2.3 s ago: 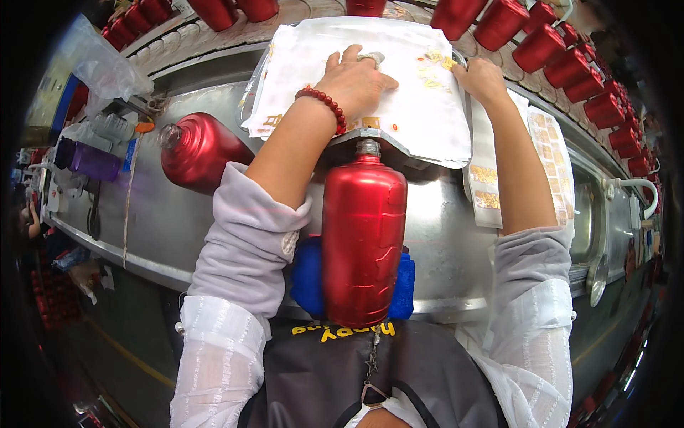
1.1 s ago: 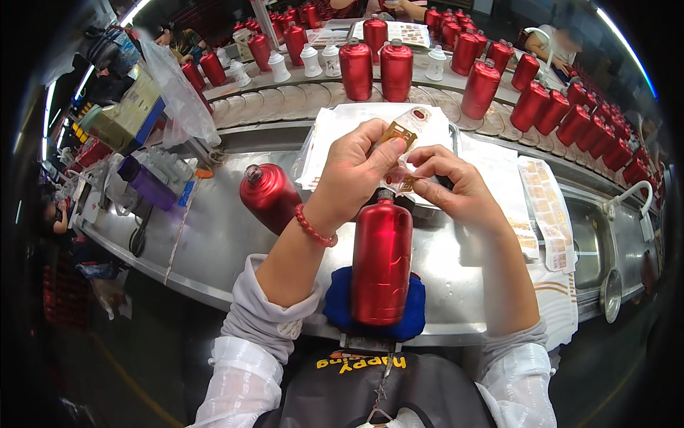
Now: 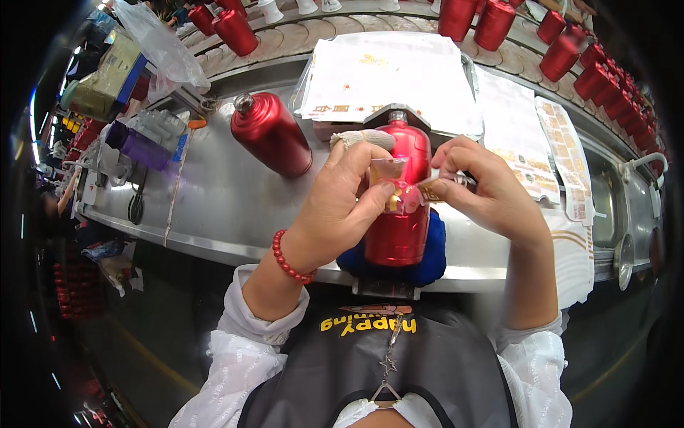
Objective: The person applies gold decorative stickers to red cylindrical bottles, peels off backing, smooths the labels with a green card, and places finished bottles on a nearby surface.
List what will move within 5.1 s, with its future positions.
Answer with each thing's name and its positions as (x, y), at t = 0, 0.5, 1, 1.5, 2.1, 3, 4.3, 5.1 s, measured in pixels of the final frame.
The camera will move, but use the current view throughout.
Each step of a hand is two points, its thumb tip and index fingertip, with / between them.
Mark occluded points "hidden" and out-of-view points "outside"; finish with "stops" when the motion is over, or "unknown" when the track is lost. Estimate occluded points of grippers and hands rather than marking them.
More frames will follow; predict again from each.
gold character sticker: (427, 192) (417, 179) stops
gold character sticker: (387, 177) (377, 175) (381, 192) (372, 182) (385, 189) hidden (368, 211) (349, 218)
left hand: (384, 182)/(388, 160) (375, 183)/(377, 163) (367, 185)/(376, 164) (354, 157)/(353, 147) (378, 184)/(379, 171) (389, 184)/(387, 173) (355, 196)/(350, 195) (339, 206)/(340, 207)
right hand: (440, 188)/(449, 184) (407, 232)/(409, 190) (406, 229)/(413, 189) (411, 224)/(416, 198) (414, 218)/(412, 185) (413, 219)/(410, 188) (429, 158)/(427, 146) (440, 189)/(398, 182)

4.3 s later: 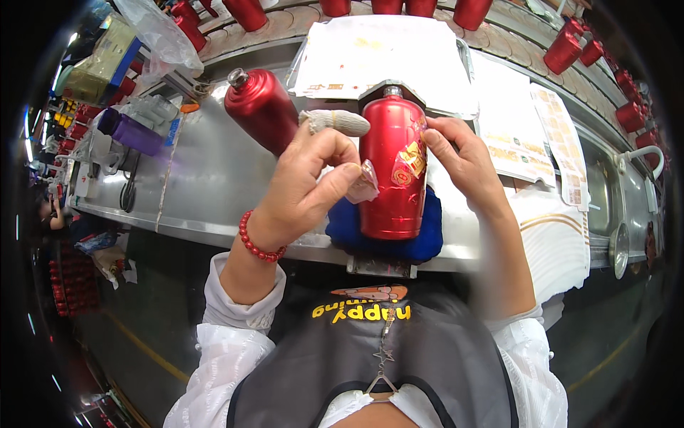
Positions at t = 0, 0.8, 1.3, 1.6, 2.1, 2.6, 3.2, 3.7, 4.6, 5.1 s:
gold character sticker: (411, 158) (412, 153) (411, 154) (411, 152) (445, 82) hidden hidden hidden hidden hidden
gold character sticker: (363, 183) (344, 192) (344, 193) (346, 193) (335, 180) (358, 133) (401, 156) (394, 168) (418, 191) (424, 192)
left hand: (350, 167)/(345, 167) (333, 180)/(334, 181) (334, 183)/(334, 186) (332, 184)/(332, 185) (323, 167)/(323, 169) (351, 118)/(348, 120) (383, 171)/(376, 154) (368, 146)/(378, 154) (417, 157)/(409, 168) (425, 171)/(414, 170)
right hand: (425, 134)/(423, 123) (436, 163)/(394, 154) (426, 173)/(405, 165) (420, 174)/(412, 169) (430, 57)/(435, 55) (389, 120)/(380, 106) (424, 146)/(408, 155) (459, 156)/(458, 137) (423, 195)/(419, 185) (426, 192)/(421, 182)

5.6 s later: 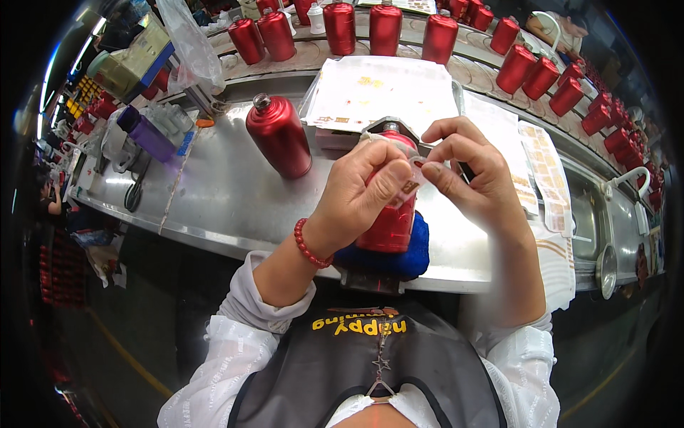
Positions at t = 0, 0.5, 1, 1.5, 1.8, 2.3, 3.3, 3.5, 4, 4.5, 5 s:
red cylindrical bottle: (390, 209) (390, 209) (390, 209) (390, 209) (390, 209) (390, 209) (390, 209) (390, 209) (390, 209) (390, 209) (386, 195)
gold character sticker: (407, 184) (404, 110) (385, 76) (382, 94) (393, 111) (408, 119) (396, 117) (397, 124) (414, 127) (412, 81) (423, 89)
green smoothing card: hidden hidden hidden (407, 129) (417, 147) (432, 153) (431, 163) (463, 144) (460, 132) hidden hidden
left hand: (405, 170)/(405, 177) (385, 150)/(386, 153) (360, 85)/(343, 65) (372, 88)/(369, 89) (387, 98)/(381, 92) (400, 104)/(394, 97) (388, 91)/(387, 86) (393, 100)/(389, 97) (408, 119)/(399, 123) (376, 106)/(370, 107) (387, 257)/(356, 176)
right hand: (422, 171)/(434, 169) (414, 79)/(422, 85) (391, 65)/(404, 65) (374, 146)/(373, 124) (382, 159)/(388, 149) (400, 159)/(401, 149) (404, 174)/(407, 164) (433, 142)/(434, 115) (424, 118)/(427, 120) (412, 66)/(418, 66) (428, 83)/(434, 81)

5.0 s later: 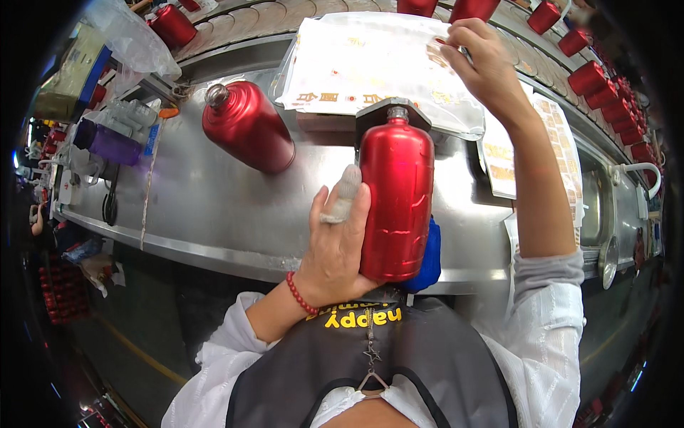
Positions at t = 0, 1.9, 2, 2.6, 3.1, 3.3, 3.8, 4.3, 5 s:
gold character sticker: (438, 56) (402, 187) stops
left hand: (396, 265)/(358, 181) (396, 206)/(356, 136) (394, 203)/(359, 138) (397, 208)/(355, 138) (385, 191)/(361, 137) (390, 153)/(370, 119) (393, 141)/(379, 122) (388, 159)/(373, 122) (392, 129)/(401, 108)
right hand: (445, 49)/(453, 46) (416, 151)/(424, 142) (417, 152)/(425, 143) (434, 148)/(435, 117) (408, 208)/(432, 140) (409, 207)/(433, 136) (407, 210)/(431, 138) stops

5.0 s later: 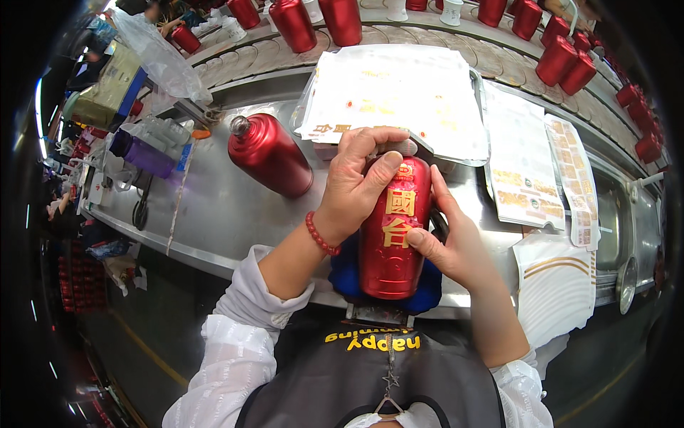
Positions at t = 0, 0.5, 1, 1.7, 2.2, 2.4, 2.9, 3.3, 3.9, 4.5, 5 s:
green smoothing card: (438, 225) (476, 177) (444, 157) (456, 181) (420, 207) (384, 284) (436, 232) (437, 232) (391, 228) (460, 262) hidden
gold dragon-pattern strip sticker: hidden hidden hidden hidden hidden hidden hidden hidden hidden (535, 199) (522, 180)
left hand: (392, 158)/(402, 138) (404, 217)/(425, 188) (384, 159)/(388, 143) (402, 161)/(391, 152) (357, 181)/(362, 152) (343, 219)/(349, 174) (385, 268)/(400, 210) (396, 269)/(420, 216) (391, 289)/(356, 214) (390, 319)/(416, 258) (395, 279)/(406, 228)
right hand: (405, 235)/(435, 169) (462, 181)/(463, 140) (438, 139)/(443, 128) (453, 165)/(456, 155) (415, 211)/(402, 196) (399, 279)/(395, 267) (440, 215)/(439, 212) (437, 215)/(434, 213) (407, 238)/(405, 234) (460, 258)/(462, 250) (546, 188)/(559, 195)

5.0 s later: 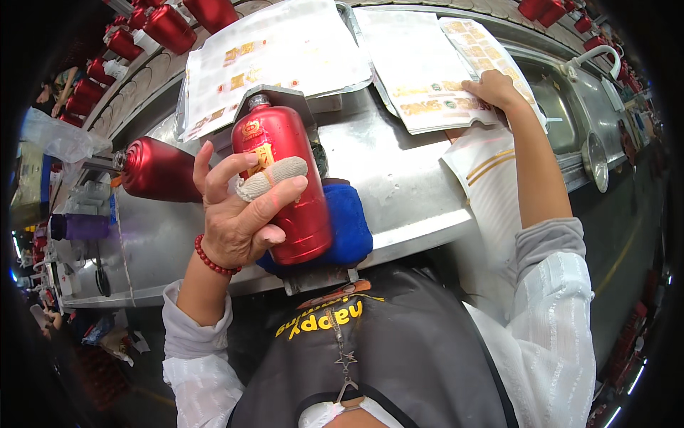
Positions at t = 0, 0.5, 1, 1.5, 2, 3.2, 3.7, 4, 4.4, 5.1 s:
green smoothing card: hidden hidden hidden (432, 29) (463, 111) hidden hidden hidden hidden hidden
gold dragon-pattern strip sticker: (433, 89) (445, 85) (414, 67) (330, 90) (297, 195) (283, 242) (299, 248) (287, 262) (281, 253) (284, 231)
left hand: (292, 242)/(295, 183) (286, 230)/(301, 171) (277, 185)/(293, 137) (292, 262)/(242, 167) (283, 254)/(262, 177) (271, 238)/(278, 222) (270, 239)/(280, 238) (255, 234)/(268, 240) (267, 244)/(262, 248) (262, 221)/(257, 228)
right hand: (464, 88)/(482, 91) (473, 75)/(481, 73) (441, 44)/(456, 40) (363, 43)/(404, 34) (348, 132)/(414, 101) (351, 163)/(362, 181) (375, 193)/(387, 193) (369, 204)/(388, 204) (370, 199)/(386, 200) (368, 187)/(383, 191)

